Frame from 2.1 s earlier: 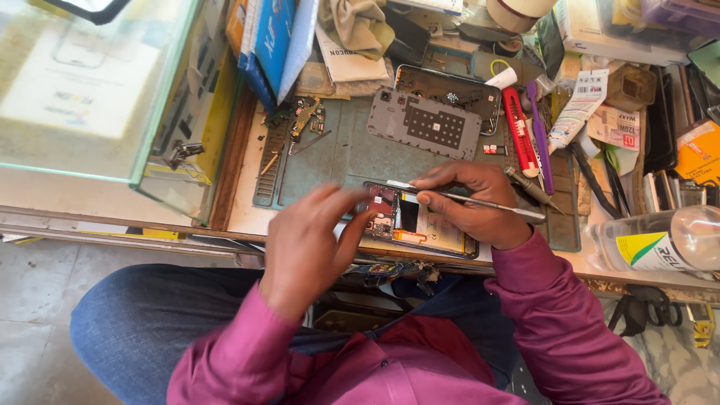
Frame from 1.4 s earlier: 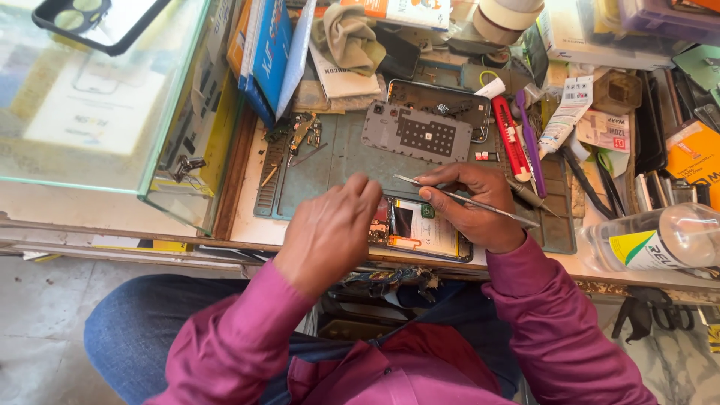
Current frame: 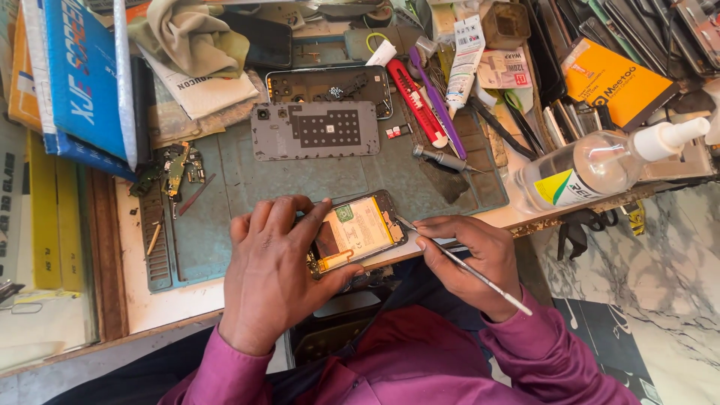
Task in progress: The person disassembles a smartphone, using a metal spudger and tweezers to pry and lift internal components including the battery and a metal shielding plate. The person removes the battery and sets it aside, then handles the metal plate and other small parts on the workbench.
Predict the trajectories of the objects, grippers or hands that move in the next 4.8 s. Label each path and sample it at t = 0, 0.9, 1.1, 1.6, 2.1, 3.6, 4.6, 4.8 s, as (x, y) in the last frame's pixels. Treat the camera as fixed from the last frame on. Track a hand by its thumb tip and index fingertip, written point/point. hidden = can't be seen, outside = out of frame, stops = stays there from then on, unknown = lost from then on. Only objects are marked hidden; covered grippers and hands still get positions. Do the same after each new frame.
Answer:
thin metal spudger: (462, 264) (433, 257) (444, 273) (460, 291) (457, 289) (439, 248) (480, 225) (495, 236)
right hand: (421, 243)/(424, 231) (401, 226)/(408, 220) (410, 240)/(418, 236) (421, 253)/(426, 243) (420, 257)/(425, 245) (401, 224)/(405, 213) (436, 219)/(436, 207) (452, 227)/(455, 211)

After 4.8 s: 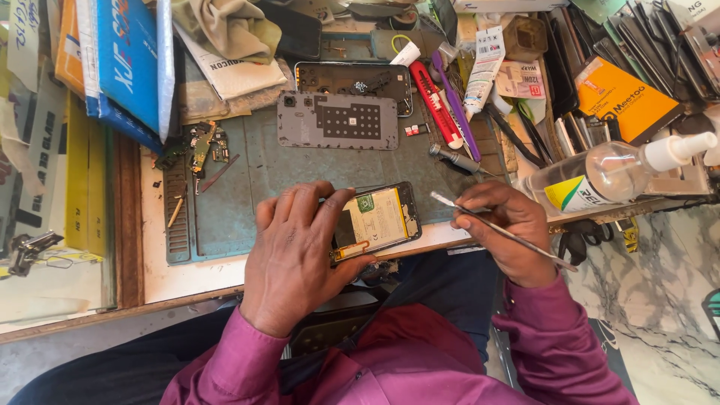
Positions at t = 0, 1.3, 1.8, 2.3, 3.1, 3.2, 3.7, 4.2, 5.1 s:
thin metal spudger: (503, 232) (458, 232) (506, 220) (469, 172) (453, 171) (452, 178) (454, 166) (445, 175) (454, 169)
left hand: (369, 262)/(347, 188) (369, 265)/(350, 192) (371, 271)/(355, 200) stops
right hand: (462, 222)/(466, 207) (449, 230)/(433, 211) (475, 217)/(458, 199) (438, 206)/(431, 210) (430, 211)/(427, 218) (433, 218)/(429, 223) (432, 204)/(427, 209) (427, 222)/(426, 224) (432, 212)/(426, 217)

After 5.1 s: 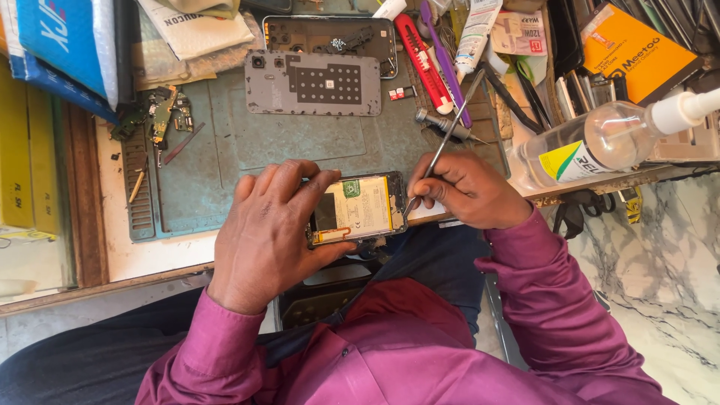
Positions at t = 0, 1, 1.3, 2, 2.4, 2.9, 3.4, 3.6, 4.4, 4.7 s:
thin metal spudger: (446, 139) (418, 212) (419, 220) (497, 189) (469, 154) (463, 152) (452, 160) (470, 166) (492, 165) (478, 154)
right hand: (421, 186)/(416, 192) (407, 220)/(419, 218) (416, 226)/(425, 223) (475, 206)/(452, 219) (435, 192)/(429, 195) (429, 192)/(420, 194) (428, 209)/(422, 208) (451, 182)/(438, 184) (481, 161)/(471, 167) (438, 182)/(437, 171)

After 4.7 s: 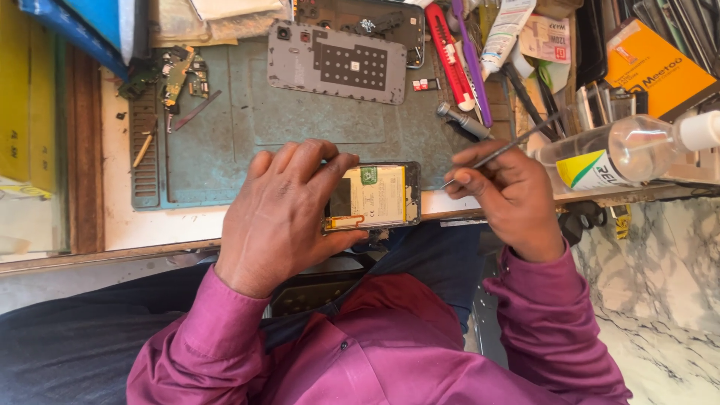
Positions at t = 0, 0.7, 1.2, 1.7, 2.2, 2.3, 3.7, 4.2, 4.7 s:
thin metal spudger: (503, 150) (453, 152) (462, 135) (481, 157) (489, 182) (486, 183) (493, 194) (478, 193) (498, 203)
right hand: (457, 173)/(457, 162) (430, 188)/(428, 186) (432, 182)/(427, 186) (439, 191)/(435, 196) (449, 200)/(444, 199) (448, 199)/(443, 200) (444, 208)/(438, 210) (442, 205)/(437, 206) (435, 213)/(430, 212)

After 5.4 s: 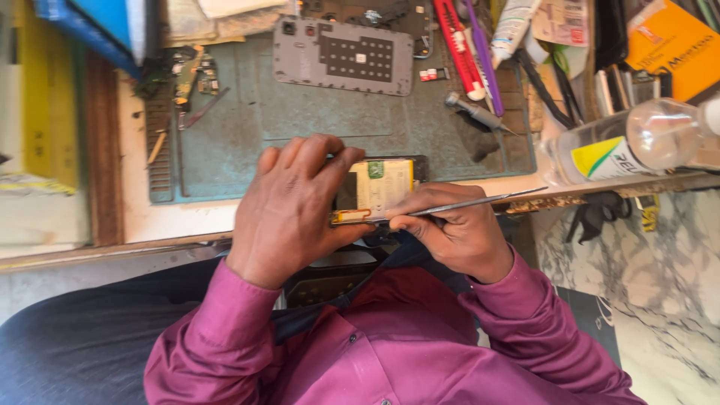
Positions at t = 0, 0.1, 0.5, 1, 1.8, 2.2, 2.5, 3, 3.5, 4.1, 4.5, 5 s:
opened smartphone with exposed battery: (368, 190) (366, 191) (368, 193) (365, 189) (350, 185) (350, 184) (349, 184) (350, 183) (348, 182) (349, 186) (355, 183) (357, 186)
thin metal spudger: (459, 205) (450, 209) (444, 221) (457, 201) (450, 220) (433, 220) (432, 220) (426, 218) (421, 218) (398, 243) (534, 190) (480, 119)
left hand: (365, 233)/(359, 153) (363, 235)/(359, 152) (355, 230)/(360, 152) (361, 233)/(360, 151) (304, 232)/(282, 138) (303, 231)/(284, 143) (304, 232)/(284, 142) (305, 231)/(283, 143) (302, 231)/(281, 142) (305, 229)/(280, 139) (313, 229)/(283, 146) (330, 237)/(291, 163)
right hand: (397, 223)/(398, 215) (395, 225)/(394, 214) (382, 234)/(381, 219) (390, 221)/(392, 207) (384, 229)/(388, 214) (371, 229)/(373, 214) (369, 231)/(369, 216) (357, 228)/(366, 216) (352, 227)/(363, 213) (336, 242)/(343, 223) (478, 159)/(473, 144) (460, 133)/(482, 151)

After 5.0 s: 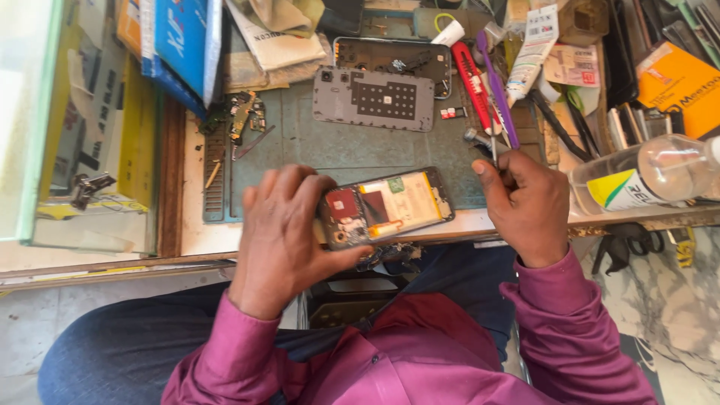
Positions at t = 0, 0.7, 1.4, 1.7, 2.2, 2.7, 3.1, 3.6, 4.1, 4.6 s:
opened smartphone with exposed battery: (385, 209) (445, 300) (372, 215) (367, 193) (372, 184) (374, 180) (370, 153) (372, 131) stops
thin metal spudger: (495, 152) (495, 160) (496, 51) hidden hidden hidden hidden hidden hidden hidden
grey phone shielding plate with black dotted patch: (374, 99) (374, 99) (374, 99) (374, 99) (374, 99) (379, 95) (425, 68) (389, 183) (383, 191) (389, 193)
small grey screwdriver: (481, 142) (481, 142) (481, 142) (481, 142) (481, 142) (481, 142) (481, 142) (481, 142) (481, 142) (513, 161)
left hand: (360, 254)/(328, 189) (444, 374)/(373, 259) (361, 253)/(323, 167) (357, 230)/(323, 152) (350, 219)/(308, 143) (349, 210)/(310, 137) (346, 184)/(301, 116) (317, 168)/(299, 121) (344, 223)/(332, 177) (358, 226)/(346, 187)
right hand: (477, 164)/(498, 180) (478, 170)/(491, 184) (493, 55)/(496, 40) (480, 139)/(485, 120) (441, 132)/(448, 80) (429, 119)/(452, 74) (485, 86)/(504, 64) (459, 168)/(457, 158) (447, 170)/(450, 159) (519, 180)/(523, 159)

